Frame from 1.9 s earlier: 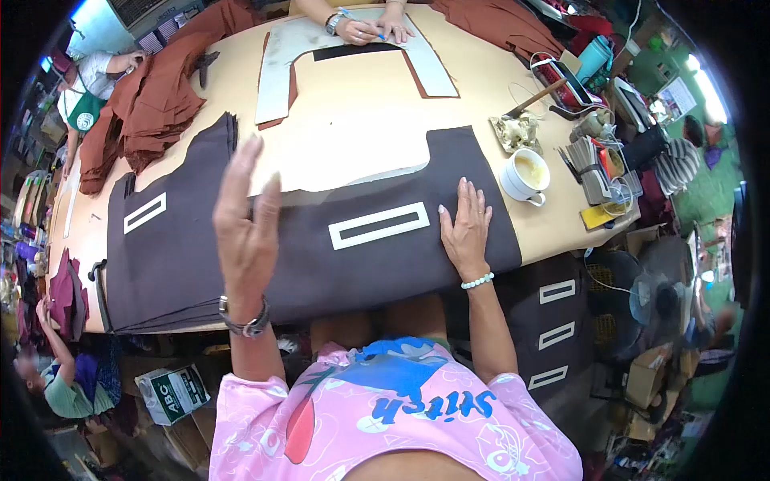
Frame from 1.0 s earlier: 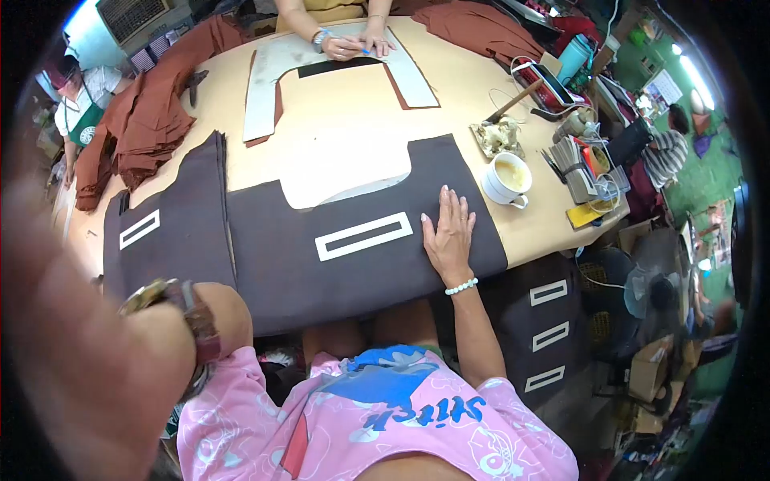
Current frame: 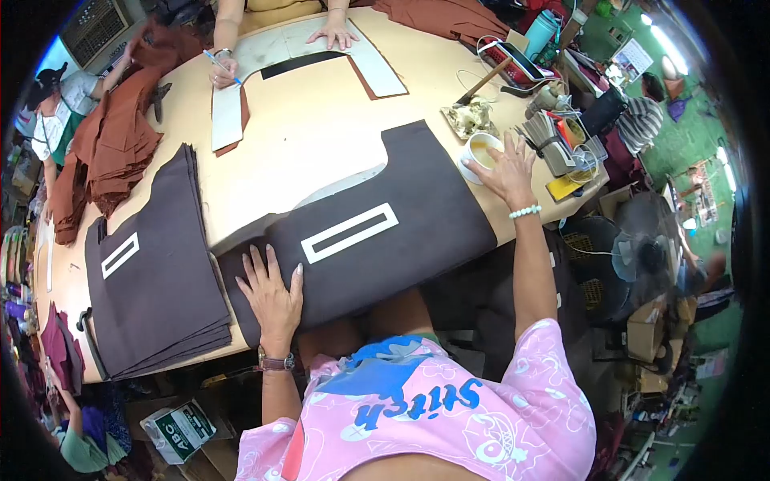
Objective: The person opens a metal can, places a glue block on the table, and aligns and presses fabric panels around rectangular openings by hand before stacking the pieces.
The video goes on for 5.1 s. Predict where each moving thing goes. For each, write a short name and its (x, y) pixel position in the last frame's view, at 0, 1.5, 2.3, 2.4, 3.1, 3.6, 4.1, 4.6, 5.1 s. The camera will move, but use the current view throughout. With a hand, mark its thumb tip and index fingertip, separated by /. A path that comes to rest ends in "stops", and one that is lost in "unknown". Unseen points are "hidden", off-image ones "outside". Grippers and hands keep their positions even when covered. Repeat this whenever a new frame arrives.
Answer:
dark fabric panel with white rectangular opening: (350, 233) (350, 233) (350, 233) (350, 233) (350, 233) (349, 235) (349, 225) (531, 352) (550, 339)
left hand: (297, 269)/(267, 246) (297, 269)/(265, 249) (293, 273)/(263, 251) (292, 274)/(263, 252) (277, 273)/(252, 252) (236, 264)/(217, 258) (181, 243)/(174, 230) (479, 341)/(507, 329) (488, 343)/(518, 319)
right hand: (466, 163)/(490, 151) (403, 228)/(390, 205) (396, 233)/(373, 205) (384, 240)/(362, 211) (326, 271)/(297, 248) (433, 176)/(439, 152) (458, 171)/(483, 137) (581, 377)/(590, 368) (596, 323)/(619, 318)

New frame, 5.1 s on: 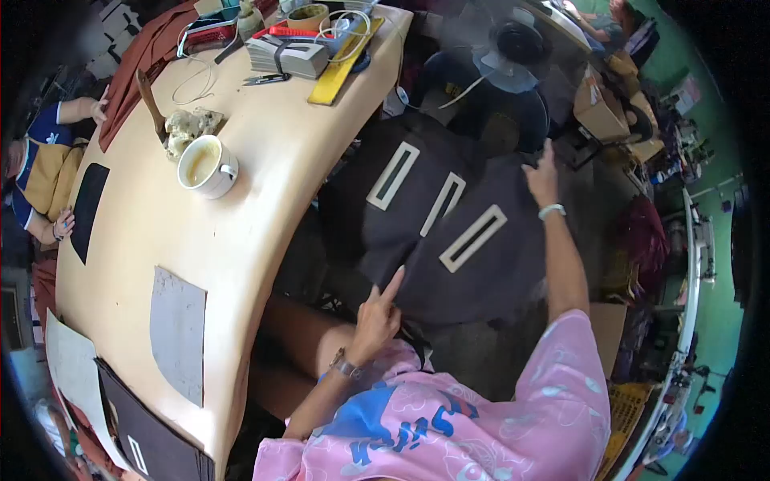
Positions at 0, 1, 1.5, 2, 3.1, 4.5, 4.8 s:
dark fabric panel with white rectangular opening: (473, 238) (391, 177) stops
dark fabric panel with white rectangular opening: (142, 452) (142, 452) (142, 452) (142, 452) (142, 459) (183, 428) (197, 376)
left hand: (390, 312)/(396, 265) (355, 289)/(345, 281) (189, 377)/(176, 363) (124, 396)/(123, 398) (121, 404)/(125, 403) (205, 374)/(194, 365) (202, 383)/(184, 375)
right hand: (526, 166)/(549, 138) (409, 106)/(435, 81) (191, 301)/(167, 258) (194, 335)/(164, 306) (193, 332)/(165, 302) (173, 332)/(152, 287) (178, 237)/(150, 208)

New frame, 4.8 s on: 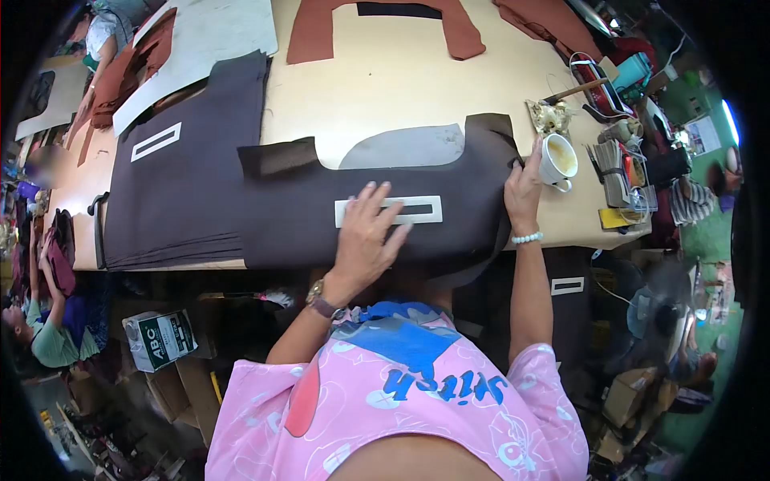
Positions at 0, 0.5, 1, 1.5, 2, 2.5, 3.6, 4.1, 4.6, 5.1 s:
dark fabric panel with white rectangular opening: (389, 212) (410, 183) (409, 184) (409, 184) (409, 184) (409, 184) (409, 184) (409, 184) (409, 188) (403, 183)
left hand: (404, 227)/(398, 202) (368, 214)/(354, 183) (366, 214)/(354, 180) (368, 214)/(354, 182) (374, 220)/(353, 182) (374, 219)/(353, 182) (338, 205)/(326, 177) (321, 201)/(315, 176) (290, 195)/(254, 181) (267, 168)/(265, 163)
right hand: (522, 162)/(544, 135) (518, 125)/(530, 95) (541, 165)/(563, 160) (572, 177)/(572, 169) (474, 183)/(452, 159) (465, 194)/(460, 164) (435, 202)/(422, 169) (378, 216)/(363, 181) (499, 157)/(511, 129) (507, 142)/(525, 123)

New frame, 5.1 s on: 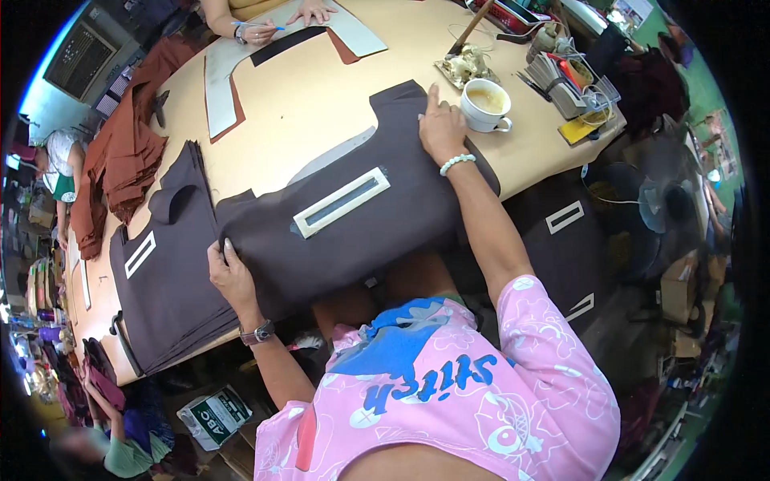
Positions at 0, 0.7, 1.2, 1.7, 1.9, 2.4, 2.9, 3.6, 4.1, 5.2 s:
dark fabric panel with white rectangular opening: (342, 202) (475, 232) (597, 385) (581, 285) (579, 272) (571, 269) stops
dark fabric panel with white rectangular opening: (147, 259) (147, 259) (147, 259) (147, 259) (147, 259) (147, 259) (147, 259) (147, 259) (142, 260) (171, 248)
left hand: (226, 243)/(223, 239) (313, 281)/(316, 232) (562, 360)/(574, 355) (515, 292)/(529, 261) (508, 282)/(516, 248) (499, 283)/(488, 255) (426, 247)/(434, 225) (212, 229)/(200, 230) (190, 237)/(193, 241) (222, 212)/(228, 212)
right hand: (428, 113)/(435, 86) (561, 186)/(597, 177) (647, 388)/(657, 391) (625, 246)/(643, 243) (614, 227)/(632, 222) (605, 219)/(628, 219) (469, 180)/(500, 147) (368, 205)/(377, 163) stops

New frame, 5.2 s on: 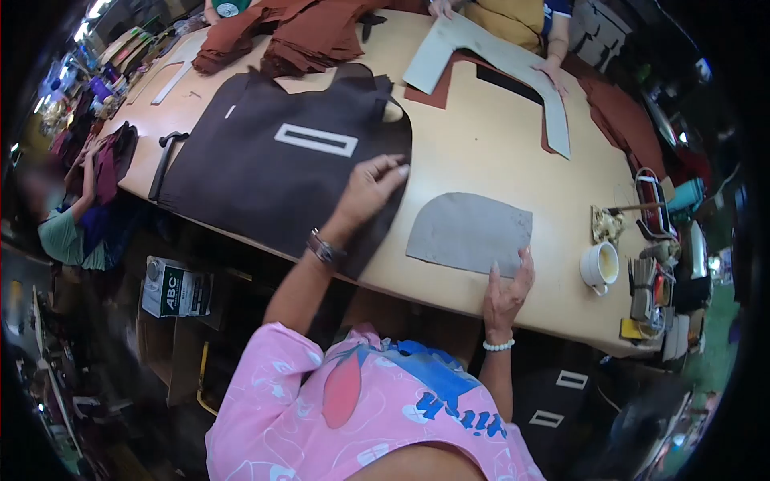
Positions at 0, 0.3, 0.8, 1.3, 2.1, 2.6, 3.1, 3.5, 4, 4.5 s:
dark fabric panel with white rectangular opening: (315, 142) (358, 187) (439, 227) (464, 230) (470, 236) stops
left hand: (406, 169)/(404, 172) (456, 270)/(452, 263) (453, 264)/(451, 236) (445, 267)/(444, 233) (455, 271)/(454, 237) (456, 272)/(454, 238) (441, 261)/(436, 227) (442, 262)/(436, 227) (441, 263)/(436, 228) (436, 258)/(428, 218)
right hand: (496, 268)/(524, 248) (465, 231)/(507, 203) (553, 251)/(582, 232) (574, 245)/(599, 223) (602, 253)/(618, 251) (607, 283)/(605, 267) (516, 275)/(507, 241) (510, 266)/(516, 240) (508, 264)/(517, 235) (499, 267)/(500, 233)

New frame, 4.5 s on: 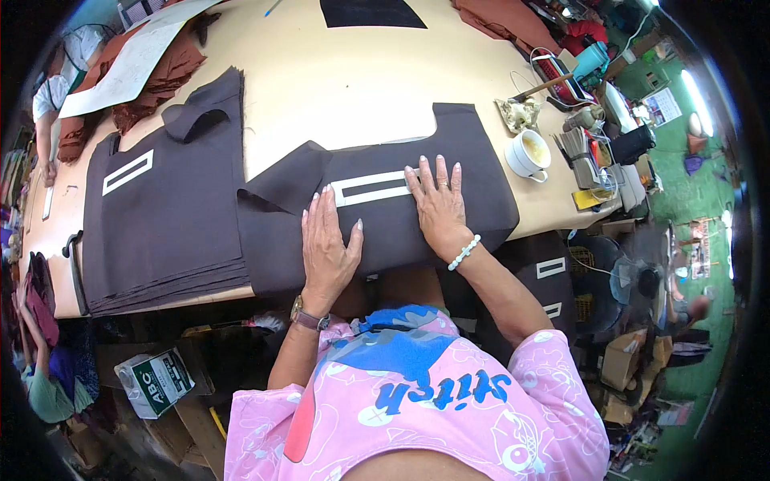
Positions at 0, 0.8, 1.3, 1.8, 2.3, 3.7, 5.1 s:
dark fabric panel with white rectangular opening: (374, 189) (374, 189) (374, 189) (374, 189) (380, 187) (389, 186) (455, 219)
left hand: (356, 224)/(328, 189) (325, 220)/(292, 189) (323, 220)/(295, 191) (325, 217)/(296, 188) (286, 201)/(253, 174) (211, 159)/(214, 154) (326, 156)/(333, 152)
right hand: (425, 200)/(410, 167) (357, 210)/(345, 176) (353, 216)/(329, 188) (433, 188)/(413, 160) (482, 170)/(500, 142) (495, 144)/(509, 116) (547, 206)/(567, 191)

